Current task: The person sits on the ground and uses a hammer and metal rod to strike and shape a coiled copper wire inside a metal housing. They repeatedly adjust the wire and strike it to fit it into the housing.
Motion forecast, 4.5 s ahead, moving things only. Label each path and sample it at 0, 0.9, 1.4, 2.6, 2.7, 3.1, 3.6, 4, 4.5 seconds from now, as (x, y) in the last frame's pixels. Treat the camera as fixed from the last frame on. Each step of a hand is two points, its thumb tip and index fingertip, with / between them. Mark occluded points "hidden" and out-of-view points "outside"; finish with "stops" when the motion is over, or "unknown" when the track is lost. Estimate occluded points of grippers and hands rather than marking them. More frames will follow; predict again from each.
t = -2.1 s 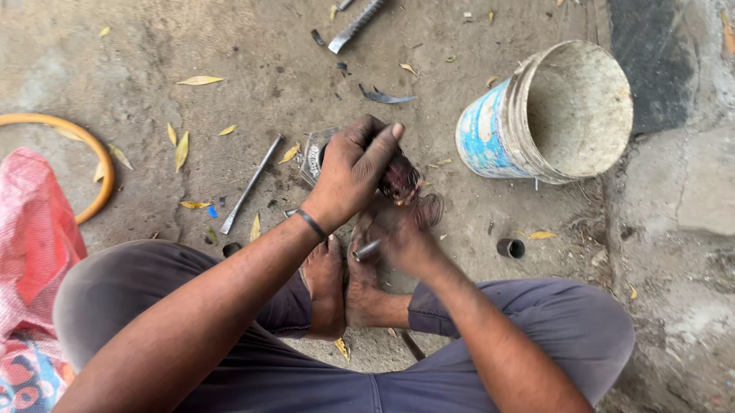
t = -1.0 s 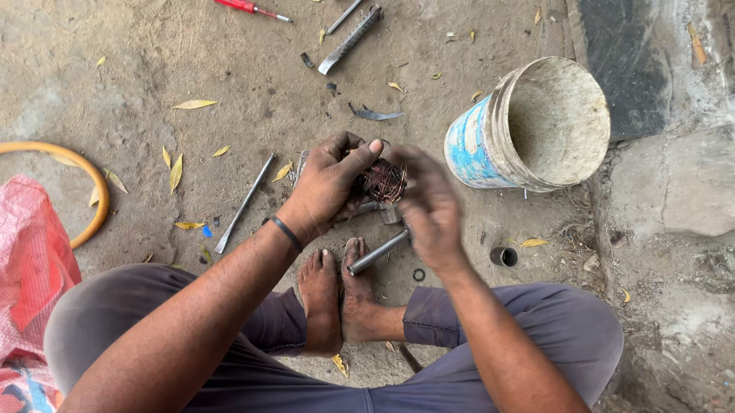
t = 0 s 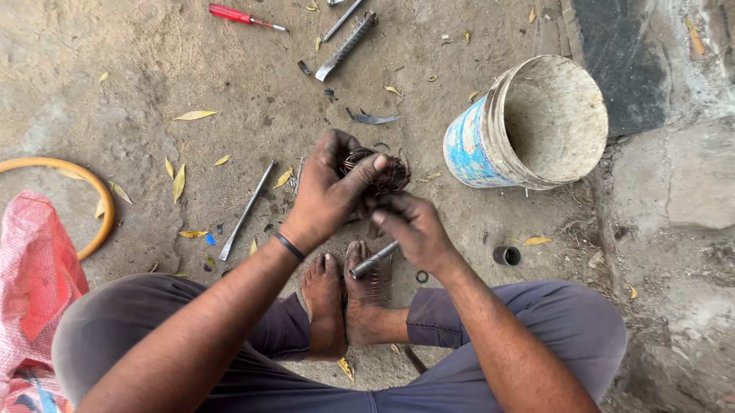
bundle of copper wire: (379, 172) (93, 16) (217, 69) (375, 215) (360, 186) (364, 198) (370, 227) (365, 210) (358, 187)
left hand: (381, 167)/(360, 160) (1, 2)/(61, 5) (174, 55)/(186, 56) (369, 169)/(369, 189) (351, 150)/(347, 170) (355, 151)/(351, 168) (379, 187)/(371, 193) (348, 151)/(324, 150) (366, 164)/(348, 160)
right hand: (375, 223)/(368, 218) (393, 219)/(389, 212) (382, 213)/(396, 182) (379, 194)/(367, 203) (337, 233)/(338, 248) (339, 230)/(342, 234) (373, 212)/(380, 196) (380, 214)/(369, 204) (402, 213)/(395, 208)

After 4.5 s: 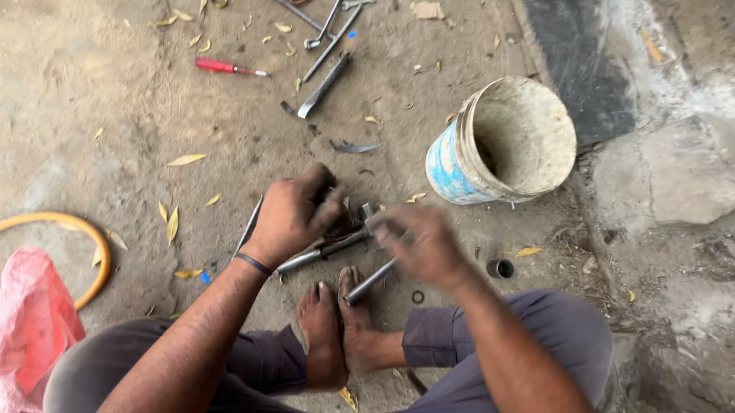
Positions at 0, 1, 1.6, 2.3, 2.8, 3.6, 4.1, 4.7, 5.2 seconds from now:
bundle of copper wire: (335, 215) hidden (373, 248) (377, 222) (365, 209) (368, 249) (390, 216) (397, 233) (383, 213)
left hand: (341, 193)/(324, 190) (347, 194)/(330, 196) (368, 205)/(359, 218) (351, 185)/(359, 201) (342, 171)/(352, 187) (361, 206)/(355, 214) (384, 235)/(377, 199) (391, 257)/(384, 211) (380, 235)/(364, 211)
right hand: (379, 236)/(373, 231) (376, 239)/(369, 234) (404, 188)/(395, 182) (371, 222)/(369, 228) (360, 224)/(360, 247) (400, 188)/(407, 210) (414, 187)/(393, 189) (412, 193)/(399, 215) (412, 189)/(383, 205)

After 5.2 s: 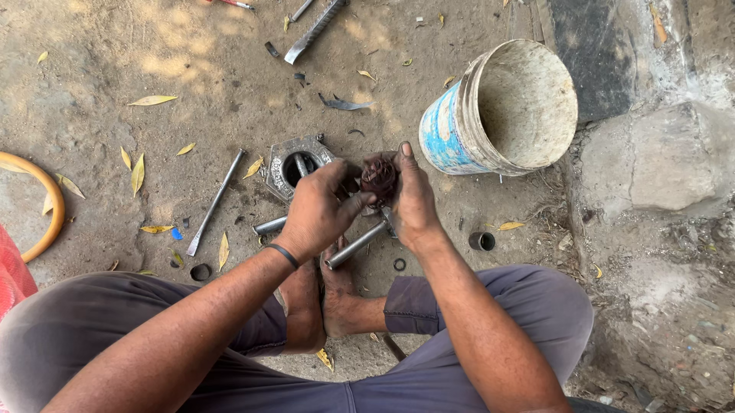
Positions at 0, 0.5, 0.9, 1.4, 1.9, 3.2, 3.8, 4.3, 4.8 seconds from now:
bundle of copper wire: (379, 178) (385, 187) (384, 201) (549, 115) hidden hidden hidden hidden hidden
round metal disc: hidden hidden hidden hidden hidden (357, 202) (306, 132) (331, 165) (332, 167)
small cylindrical metal part: hidden hidden hidden hidden hidden (370, 222) (378, 194) (384, 186) (387, 177)
left hand: (374, 201)/(358, 174) (369, 190)/(352, 156) (362, 183)/(344, 135) (333, 151)/(321, 123) (318, 126)/(303, 106) (368, 210)/(364, 195) (285, 113)/(320, 112) (346, 165)/(355, 154) (326, 182)/(356, 145)
right hand: (413, 155)/(378, 169) (395, 164)/(381, 148) (390, 164)/(379, 188) (601, 119)/(609, 120) (360, 188)/(368, 181) (337, 234)/(366, 213) (350, 205)/(364, 188) (377, 192)/(385, 154) (380, 182)/(388, 151)

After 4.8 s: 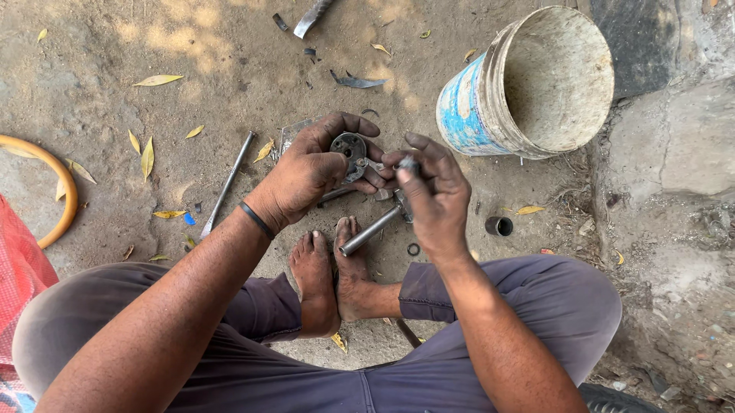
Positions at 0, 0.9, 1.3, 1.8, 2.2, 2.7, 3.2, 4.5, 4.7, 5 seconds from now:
hexagonal iron weight: (299, 142) (299, 142) (299, 142) (299, 142) (316, 146) (322, 142) (320, 143) (315, 165) (316, 161) (320, 156)
long steel-handled hammer: (336, 193) (336, 193) (336, 193) (326, 195) (333, 218) stops
small cylindrical metal part: (407, 166) (404, 165) (388, 181) (374, 172) (365, 165) (354, 158) (357, 163) (478, 140) (490, 135) (493, 129)
left hand: (342, 173)/(374, 132) (337, 110)/(338, 119) (326, 111)/(326, 118) (303, 127)/(300, 127) (296, 142)/(294, 141) (308, 151)/(300, 150) (307, 152)/(298, 154) (296, 161)/(294, 153) (295, 159)/(294, 150) (303, 159)/(301, 149)
right hand: (400, 172)/(409, 139) (404, 169)/(398, 154) (390, 188)/(383, 181) (366, 202)/(365, 181) (357, 163)/(362, 157) (369, 157)/(353, 143) (353, 166)/(360, 152) (487, 147)/(485, 140) (515, 131)/(496, 135) (511, 122)/(497, 125)

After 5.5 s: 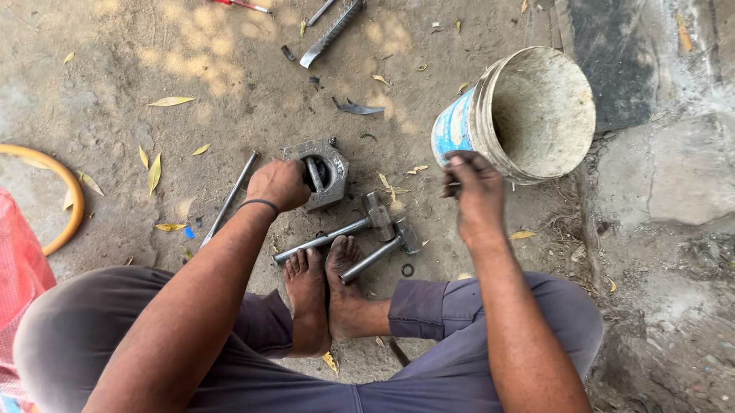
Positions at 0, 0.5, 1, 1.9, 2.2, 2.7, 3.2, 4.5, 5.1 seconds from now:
hexagonal iron weight: (317, 173) (313, 172) (317, 173) (305, 185) (302, 178) (302, 181) (302, 180) (311, 190) (311, 190)
small cylindrical metal part: (452, 169) (419, 172) (412, 177) (342, 186) (342, 187) (344, 185) (344, 184) (312, 163) hidden
left hand: (301, 187)/(300, 181) (323, 195)/(328, 180) (323, 182)/(324, 189) (292, 173)/(280, 163) (298, 193)/(286, 187) (300, 199)/(286, 189) (302, 202)/(295, 190) (296, 169)/(295, 165) (290, 169)/(293, 162)
right hand: (455, 162)/(453, 160) (414, 179)/(413, 167) (408, 185)/(409, 168) (337, 191)/(345, 165) (338, 191)/(342, 176) (343, 188)/(347, 165) (340, 185)/(339, 168) (315, 169)/(318, 150) (395, 227)/(404, 234)

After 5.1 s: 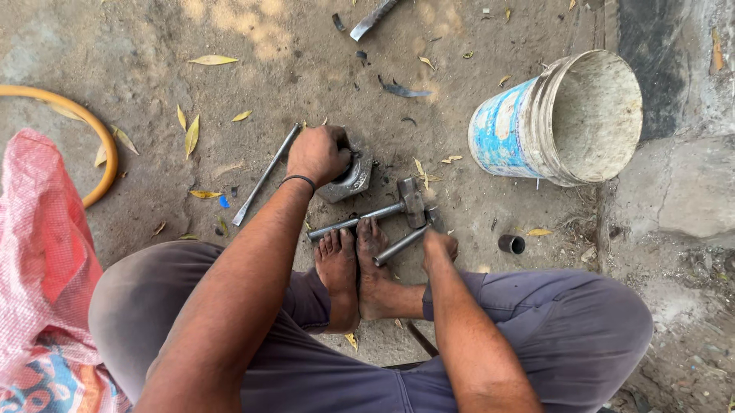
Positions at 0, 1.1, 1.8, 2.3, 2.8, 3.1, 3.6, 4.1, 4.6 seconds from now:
short steel-handled hammer: (404, 242) (396, 180) (457, 134) (421, 148) (425, 148) (387, 171) (426, 168) (460, 139) (422, 148)
right hand: (430, 215)/(435, 222) (382, 164)/(383, 184) (438, 147)/(432, 164) (406, 153)/(410, 165) (408, 149)/(411, 164) (375, 164)/(383, 156) (398, 157)/(394, 161) (434, 141)/(424, 154) (405, 149)/(406, 163)

